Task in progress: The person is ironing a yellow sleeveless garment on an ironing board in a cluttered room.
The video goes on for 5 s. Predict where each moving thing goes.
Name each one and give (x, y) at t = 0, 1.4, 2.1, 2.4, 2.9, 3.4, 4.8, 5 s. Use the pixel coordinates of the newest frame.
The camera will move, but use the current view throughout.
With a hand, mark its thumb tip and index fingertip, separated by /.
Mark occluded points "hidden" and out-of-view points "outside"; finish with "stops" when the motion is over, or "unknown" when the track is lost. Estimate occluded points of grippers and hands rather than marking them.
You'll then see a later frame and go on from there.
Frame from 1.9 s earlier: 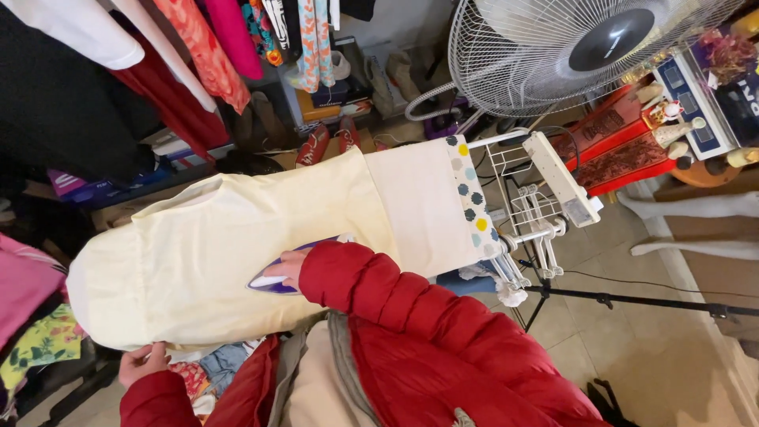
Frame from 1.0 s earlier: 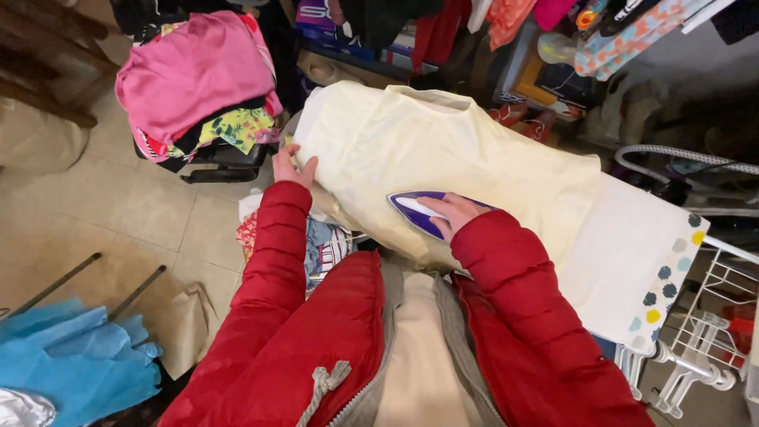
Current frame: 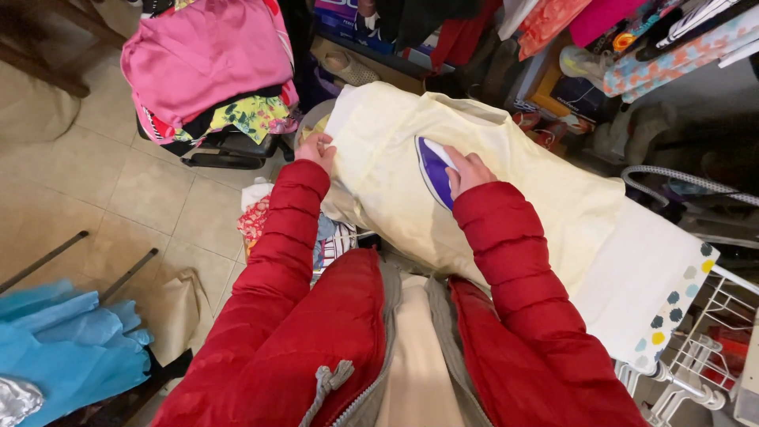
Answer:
purple and white iron: (441, 173) (428, 149) (414, 164) (414, 160) (407, 181) (409, 192) (487, 202) (494, 210)
left hand: (333, 149)/(329, 144) (373, 81)/(364, 87) (374, 81)/(365, 87) (372, 81)/(362, 89) (372, 83)/(362, 88) (372, 81)/(360, 86) (353, 127)/(338, 126) (351, 125)/(337, 125)
right hand: (450, 168)/(444, 149) (435, 148)/(426, 129) (420, 165)/(408, 151) (422, 163)/(415, 143) (413, 183)/(402, 164) (413, 196)/(402, 177) (498, 204)/(490, 182) (503, 214)/(494, 192)

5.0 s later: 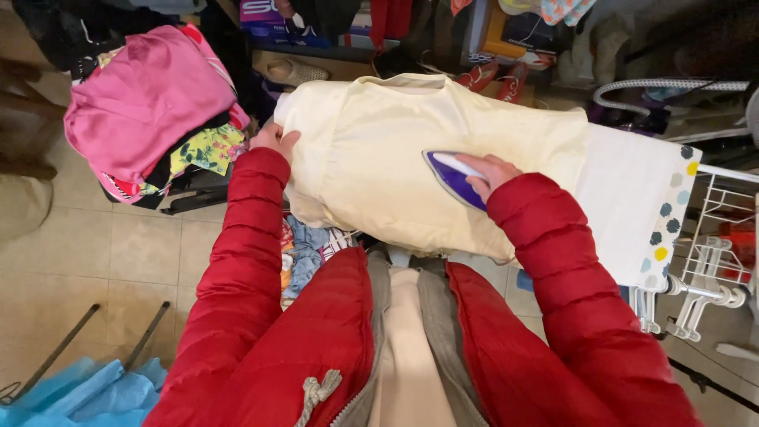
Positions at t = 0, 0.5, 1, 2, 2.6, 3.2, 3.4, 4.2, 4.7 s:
purple and white iron: (460, 177) (483, 175) (517, 216) (565, 202) (568, 258) (402, 199) (372, 192) (402, 163) (433, 215)
left hand: (298, 133)/(286, 138) (296, 132)/(285, 137) (295, 137)/(282, 142) (292, 135)/(280, 141) (289, 146)/(277, 154) (298, 142)/(287, 149) stops
right hand: (470, 178)/(456, 159) (495, 174)/(479, 155) (528, 220)/(511, 201) (578, 205)/(568, 184) (582, 263)/(570, 238) (412, 201)/(392, 186) (376, 195)/(354, 182) (412, 163)/(394, 143) (439, 220)/(418, 206)

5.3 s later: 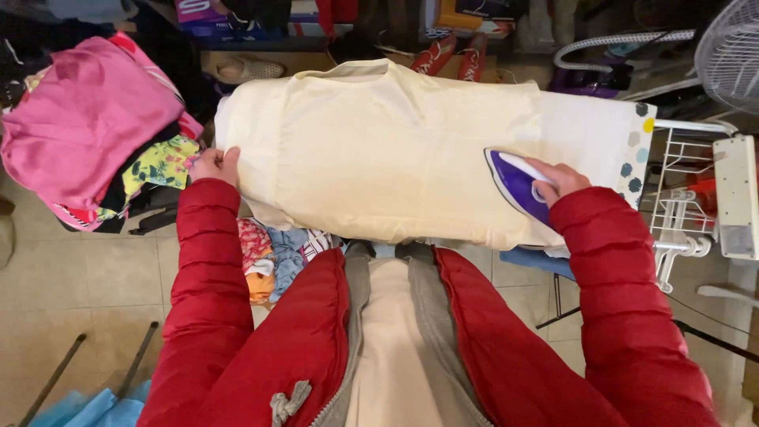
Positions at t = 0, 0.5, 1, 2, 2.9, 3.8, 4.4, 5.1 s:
purple and white iron: (522, 186) (584, 182) (590, 220) (602, 232) (474, 146) (466, 151) (500, 149) (524, 134)
pale yellow sleeveless garment: (383, 157) (381, 155) (391, 156) (388, 156) (356, 153) (371, 156) stops
left hand: (239, 151)/(230, 161) (224, 160)/(216, 170) (239, 181)/(221, 183) stops
right hand: (537, 184)/(527, 162) (601, 177)/(601, 151) (608, 219)/(612, 194) (616, 232)/(622, 205) (474, 141)/(464, 110) (471, 131)/(467, 107) (507, 129)/(508, 104) (538, 116)/(542, 93)

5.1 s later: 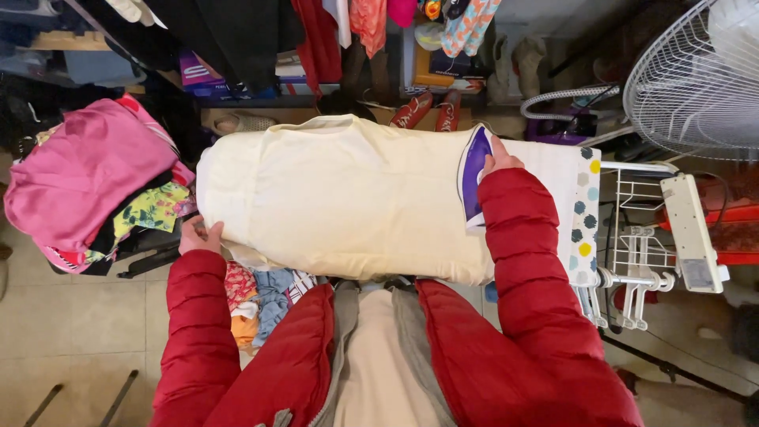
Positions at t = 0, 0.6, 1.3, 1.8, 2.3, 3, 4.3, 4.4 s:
purple and white iron: (478, 176) (446, 186) (477, 171) (455, 188) (462, 182) (414, 198) (393, 185) (390, 185)
left hand: (221, 225)/(202, 220) (221, 226)/(203, 223) (224, 224)/(205, 221) (223, 224)/(203, 221) (218, 222)/(201, 226) (224, 223)/(207, 224) (262, 174)/(256, 164) (302, 149)/(297, 141)
right hand: (487, 159)/(490, 139) (451, 169)/(450, 148) (486, 155)/(489, 135) (458, 170)/(458, 151) (467, 162)/(465, 143) (421, 191)/(405, 172) (397, 174)/(384, 158) (394, 177)/(380, 159)

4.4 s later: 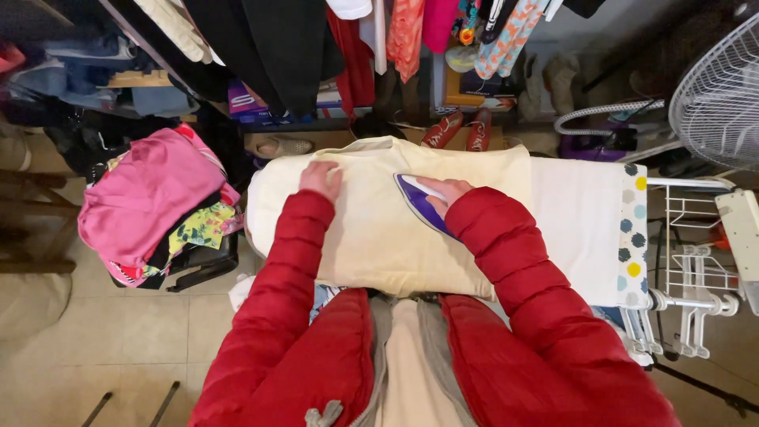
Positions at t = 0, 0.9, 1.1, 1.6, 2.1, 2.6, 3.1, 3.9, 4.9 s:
purple and white iron: (427, 204) (421, 188) (423, 179) (423, 180) (415, 188) (405, 181) (396, 189) (380, 216) (353, 203)
left hand: (340, 171)/(336, 164) (384, 153)/(383, 153) (383, 151)/(384, 154) (349, 160)/(344, 157) (349, 154)/(343, 159) (320, 153)/(314, 155) (254, 258)/(249, 260) (273, 248)/(267, 246) (274, 248)/(270, 249)
right hand: (431, 197)/(417, 179) (425, 182)/(411, 166) (426, 175)/(413, 156) (429, 174)/(417, 156) (418, 183)/(403, 166) (408, 178)/(394, 162) (395, 180)/(381, 163) (379, 205)/(366, 192) (351, 192)/(341, 175)

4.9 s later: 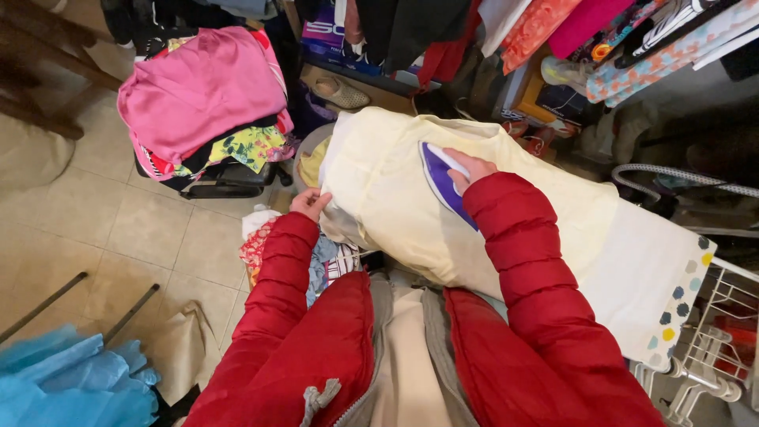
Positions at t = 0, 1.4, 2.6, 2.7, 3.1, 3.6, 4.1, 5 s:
purple and white iron: (448, 181) (429, 169) (433, 173) (430, 177) (434, 166) (433, 169) (432, 176) (418, 220)
pale yellow sleeveless garment: (459, 204) (465, 205) (468, 203) (467, 202) (465, 203) (473, 204) (476, 209) (482, 208)
left hand: (331, 195)/(326, 194) (410, 115)/(408, 116) (408, 120)/(403, 121) stops
right hand: (452, 170)/(446, 149) (437, 165)/(426, 147) (434, 167)/(420, 149) (432, 171)/(417, 153) (435, 164)/(422, 142) (436, 166)/(424, 144) (437, 171)/(424, 152) (413, 221)/(396, 206)

